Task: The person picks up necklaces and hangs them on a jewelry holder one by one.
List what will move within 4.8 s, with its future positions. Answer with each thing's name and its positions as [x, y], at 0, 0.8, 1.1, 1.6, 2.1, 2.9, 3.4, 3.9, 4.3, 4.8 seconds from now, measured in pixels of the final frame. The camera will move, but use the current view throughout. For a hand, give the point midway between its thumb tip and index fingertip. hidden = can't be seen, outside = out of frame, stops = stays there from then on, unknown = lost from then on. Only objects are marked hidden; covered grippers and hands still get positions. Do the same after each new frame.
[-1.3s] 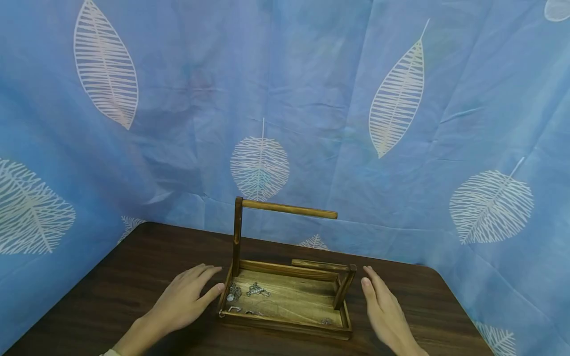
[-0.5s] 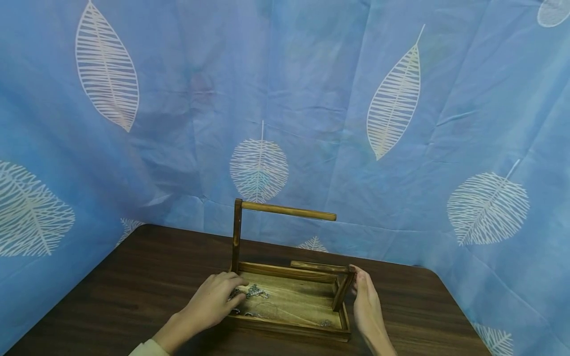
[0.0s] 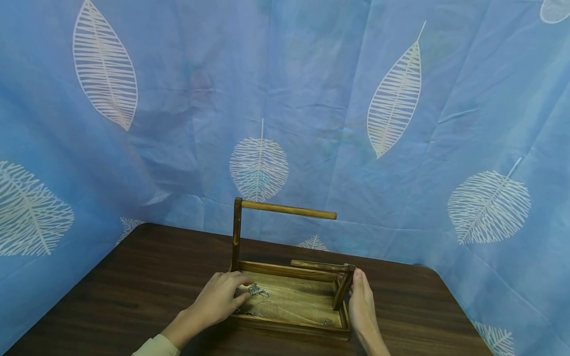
short silver chain necklace with charm: [257, 291] [257, 291] [257, 291] hidden hidden hidden [262, 290] [272, 276] [272, 266] [272, 247]
left hand: [260, 291] [268, 297] [269, 296] [275, 298] [272, 297] [273, 288] [276, 270] [278, 251] [281, 233] [288, 214]
right hand: [366, 268] [354, 272] stops

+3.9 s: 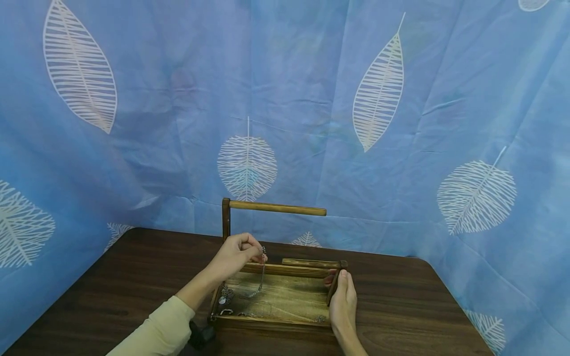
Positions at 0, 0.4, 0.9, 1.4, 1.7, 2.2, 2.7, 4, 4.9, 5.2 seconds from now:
short silver chain necklace with charm: [261, 276] [260, 266] [259, 247] [264, 239] [268, 239] [284, 240] [300, 240] [318, 238] [297, 233] [283, 229]
left hand: [268, 250] [270, 232] [276, 213] [282, 201] [289, 199] [306, 200] [323, 203] [339, 203] [315, 193] [301, 188]

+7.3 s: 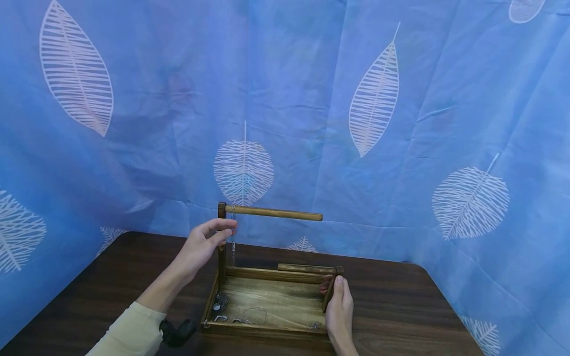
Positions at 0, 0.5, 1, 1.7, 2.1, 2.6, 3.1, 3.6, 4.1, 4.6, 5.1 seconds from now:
left hand: [242, 227] [237, 240] [239, 256] [242, 296] [237, 304] [236, 301] [239, 300] [241, 285] [243, 287] [248, 280] [248, 271]

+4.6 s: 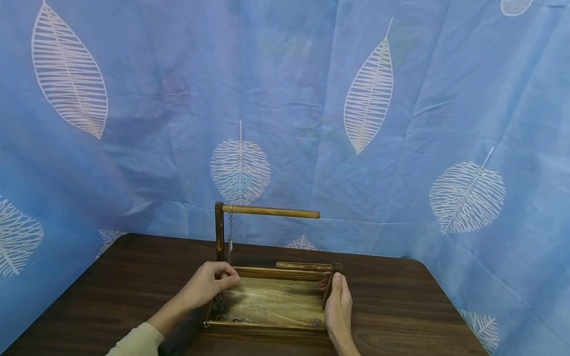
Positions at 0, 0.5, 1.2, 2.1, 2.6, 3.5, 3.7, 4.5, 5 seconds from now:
long silver chain necklace: [221, 301] [227, 294] [227, 284] [243, 269] [235, 256] [243, 255] [251, 255] [269, 254] [278, 255]
left hand: [246, 279] [246, 270] [246, 251] [253, 223] [257, 209] [267, 207] [271, 208] [290, 208] [305, 209]

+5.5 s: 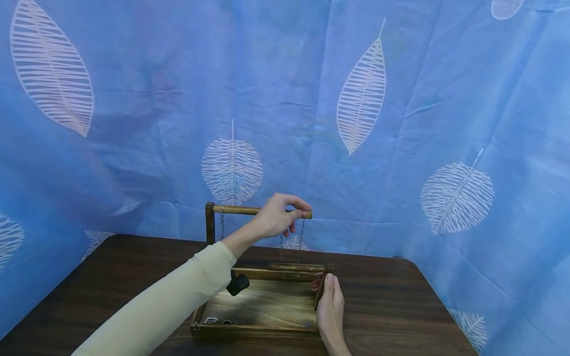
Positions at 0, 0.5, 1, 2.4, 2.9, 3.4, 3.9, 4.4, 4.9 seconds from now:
long silver chain necklace: [292, 255] [299, 254] [303, 252] [289, 246] [263, 245] [244, 244] [233, 245] stops
left hand: [315, 212] [326, 211] [330, 207] [305, 197] [279, 195] [256, 197] [247, 201] [246, 210] [245, 224]

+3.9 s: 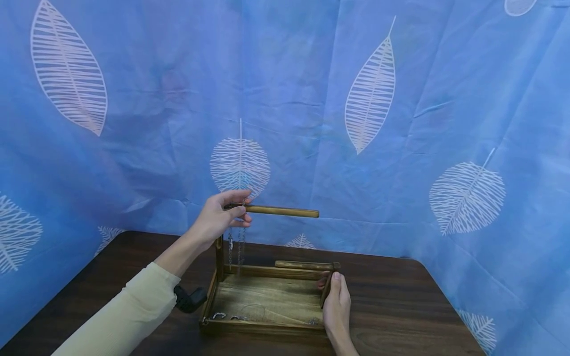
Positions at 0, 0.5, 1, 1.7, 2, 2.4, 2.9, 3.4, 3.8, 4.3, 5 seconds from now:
left hand: [255, 199] [254, 208] [253, 222] [250, 235] [247, 237] [247, 285] [220, 313] [225, 316] [226, 316] [226, 312] [230, 298]

